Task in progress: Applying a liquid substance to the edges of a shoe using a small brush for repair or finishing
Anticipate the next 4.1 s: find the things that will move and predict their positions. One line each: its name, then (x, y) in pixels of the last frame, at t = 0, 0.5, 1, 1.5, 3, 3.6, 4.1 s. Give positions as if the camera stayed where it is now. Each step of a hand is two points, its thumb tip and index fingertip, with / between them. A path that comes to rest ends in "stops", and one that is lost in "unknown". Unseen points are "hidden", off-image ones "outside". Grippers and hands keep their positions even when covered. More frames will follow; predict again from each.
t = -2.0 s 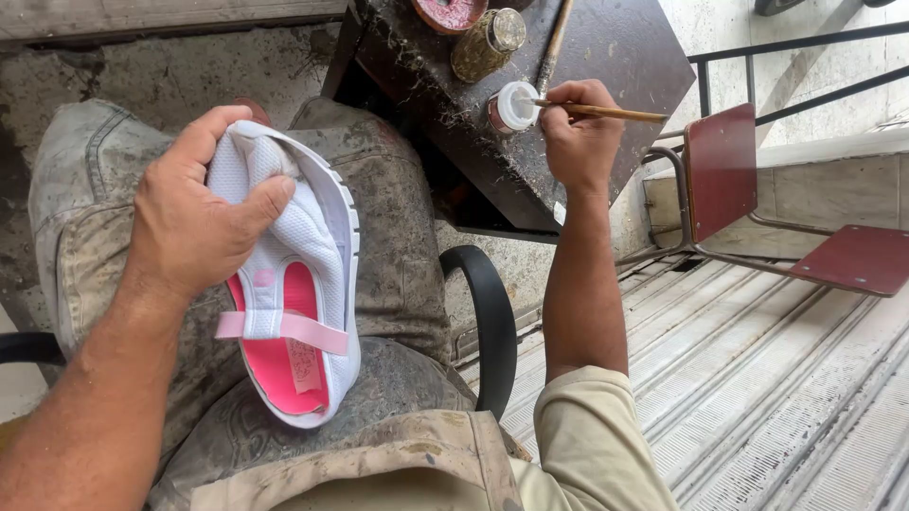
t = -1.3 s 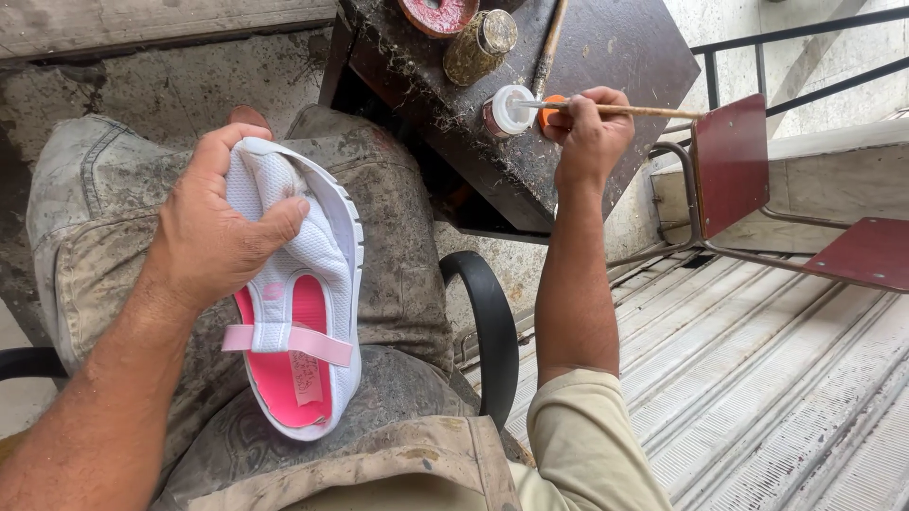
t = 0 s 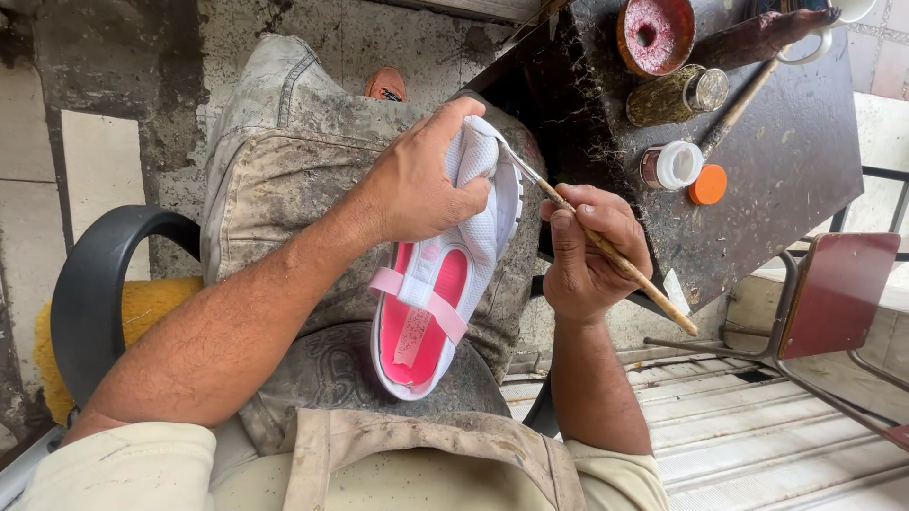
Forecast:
small wooden-handled brush: (596, 238) (607, 235) (626, 241) (610, 239) (644, 237) stops
left hand: (478, 180)/(479, 110) (498, 189)/(496, 107) (493, 189)/(491, 108) (496, 194)/(502, 109) (518, 215)/(496, 125) (502, 207)/(492, 124) (510, 209)/(498, 122)
right hand: (566, 213)/(585, 213) (566, 213)/(584, 215) (575, 203)/(590, 209) (576, 218)/(595, 223) (570, 196)/(587, 206) (598, 214)/(620, 224) (603, 213)/(626, 218)

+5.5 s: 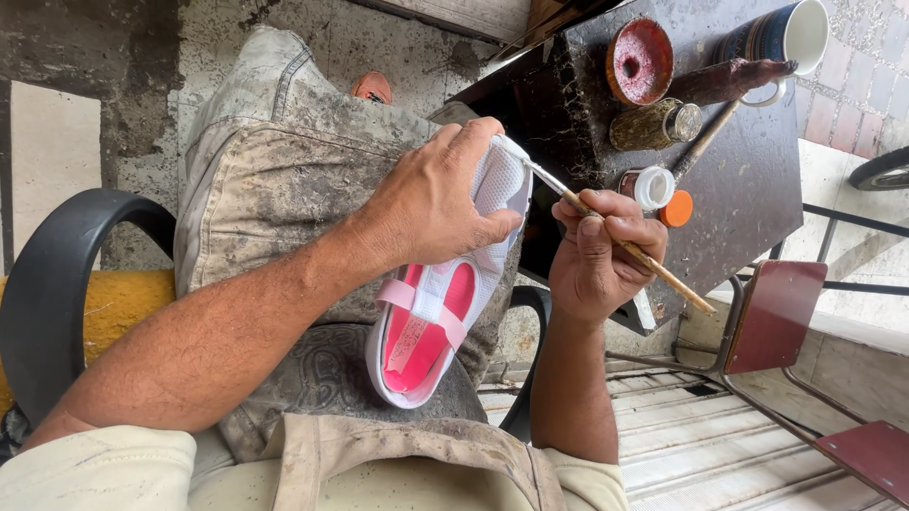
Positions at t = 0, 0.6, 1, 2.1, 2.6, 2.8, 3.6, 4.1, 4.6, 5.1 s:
white and pink shoe: (452, 267) (451, 267) (460, 274) (483, 310) (497, 313) (496, 314) (470, 290) (452, 263) (436, 258) (441, 256)
small wooden-handled brush: (614, 233) (640, 250) (637, 183) (609, 273) (644, 180) (644, 193) (634, 213) (757, 250) (723, 219) (735, 219)
left hand: (508, 218)/(498, 134) (507, 220)/(495, 138) (527, 199)/(515, 144) (533, 307)/(546, 160) (585, 337)/(550, 142) (581, 323)/(558, 160) (557, 262)/(488, 139) (486, 210)/(478, 167) (446, 222)/(429, 152) (454, 205)/(426, 131)
right hand: (594, 221)/(613, 227) (575, 202)/(594, 220) (582, 208)/(564, 157) (568, 221)/(572, 189) (596, 205)/(584, 228) (590, 216)/(580, 234) (592, 226)/(534, 203) (758, 225)/(697, 222) (690, 202)/(695, 195) (691, 204)/(699, 200)

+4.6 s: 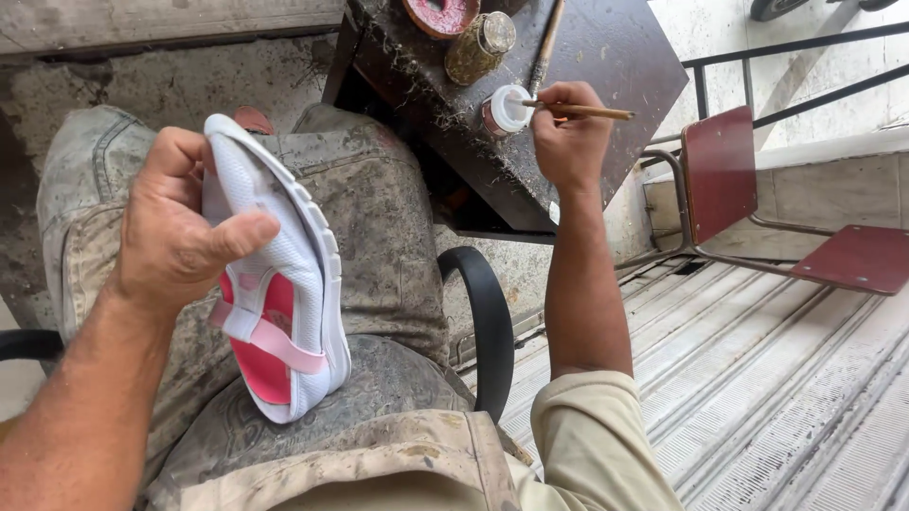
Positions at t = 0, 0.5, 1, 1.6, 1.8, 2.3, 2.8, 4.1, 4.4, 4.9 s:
white and pink shoe: (281, 267) (277, 263) (299, 277) (310, 278) (311, 275) (324, 272) stops
small wooden-handled brush: (575, 109) (591, 104) (577, 127) (455, 271) (424, 261) (390, 264) (427, 312) (429, 283) (411, 266) (492, 275)
left hand: (266, 229)/(224, 171) (255, 211)/(197, 152) (291, 230)/(238, 172) (329, 221)/(277, 171) (328, 218)/(283, 167) (350, 215)/(305, 162) (344, 217)/(306, 168) (344, 223)/(304, 172) stops
right hand: (542, 106)/(540, 97) (548, 107)/(551, 100) (567, 115)/(564, 119) (399, 246)/(413, 248) (381, 215)/(380, 240) (350, 223)/(354, 224) (390, 256)/(379, 278) (386, 233)/(394, 235) (366, 218)/(379, 224) (402, 237)/(427, 252)

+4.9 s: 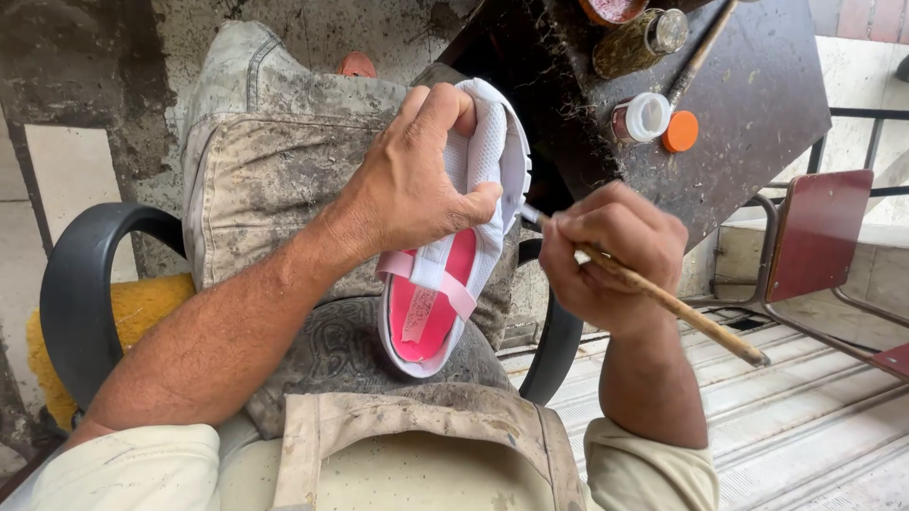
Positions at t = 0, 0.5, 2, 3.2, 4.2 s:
white and pink shoe: (457, 236) (436, 216) (432, 222) (423, 231) (426, 227)
small wooden-handled brush: (636, 281) (764, 260) (717, 239) (580, 277) (582, 292)
left hand: (488, 192)/(465, 134) (449, 162)/(433, 97) (453, 189)/(456, 123) (462, 210)/(449, 140) (455, 204)/(448, 134)
right hand: (547, 219)/(572, 241) (682, 204)/(696, 216) (763, 225)/(723, 216) (518, 220)/(537, 239) (506, 224)/(520, 246)

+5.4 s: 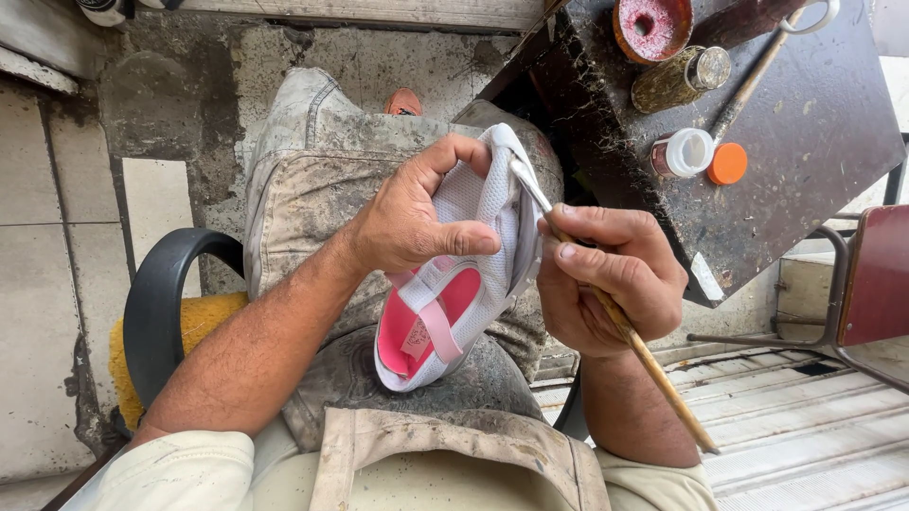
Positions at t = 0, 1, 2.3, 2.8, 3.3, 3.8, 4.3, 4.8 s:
small wooden-handled brush: (606, 299) (688, 272) (891, 282) (753, 178) (777, 192) (754, 274) (702, 282) (694, 302)
left hand: (498, 244)/(489, 176) (497, 243)/(491, 176) (477, 215)/(458, 150) (473, 216)/(460, 153) (468, 221)/(455, 155) (487, 225)/(489, 162) (493, 241)/(495, 169) (502, 244)/(505, 169)
right hand: (541, 228)/(554, 254) (576, 233)/(603, 242) (796, 197)/(816, 220) (715, 166)/(712, 159) (750, 177)/(763, 175) (719, 265)/(749, 265) (602, 262)/(623, 262) (605, 254)/(612, 276)

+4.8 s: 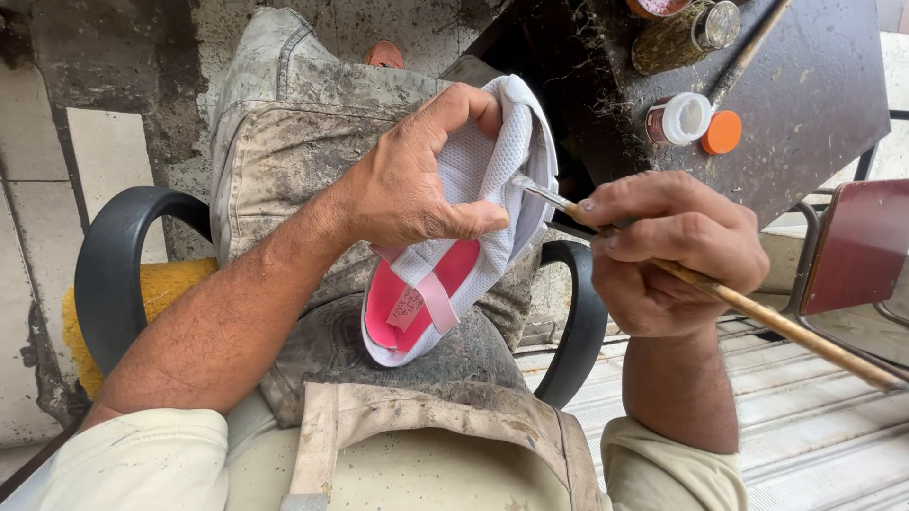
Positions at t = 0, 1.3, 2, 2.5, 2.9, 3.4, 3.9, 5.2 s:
white and pink shoe: (463, 230) (462, 228) (464, 234) (465, 228) (442, 214) (443, 213) (443, 208) (445, 217)
small wooden-handled brush: (699, 280) (711, 269) (666, 256) (707, 304) (829, 170) (775, 135) (761, 162) (572, 271)
left hand: (493, 214)/(499, 130) (489, 218)/(492, 130) (490, 222)/(493, 136) (492, 216)/(492, 128) (455, 181)/(448, 103) (461, 183)/(448, 107) (460, 172)/(439, 99) (473, 184)/(458, 116)
right hand: (606, 226)/(613, 250) (619, 248)/(615, 255) (602, 204)/(614, 218) (588, 255)/(599, 278) (777, 152)/(782, 143) (723, 128)/(727, 124) (747, 149)/(748, 156) (544, 224)/(532, 246)

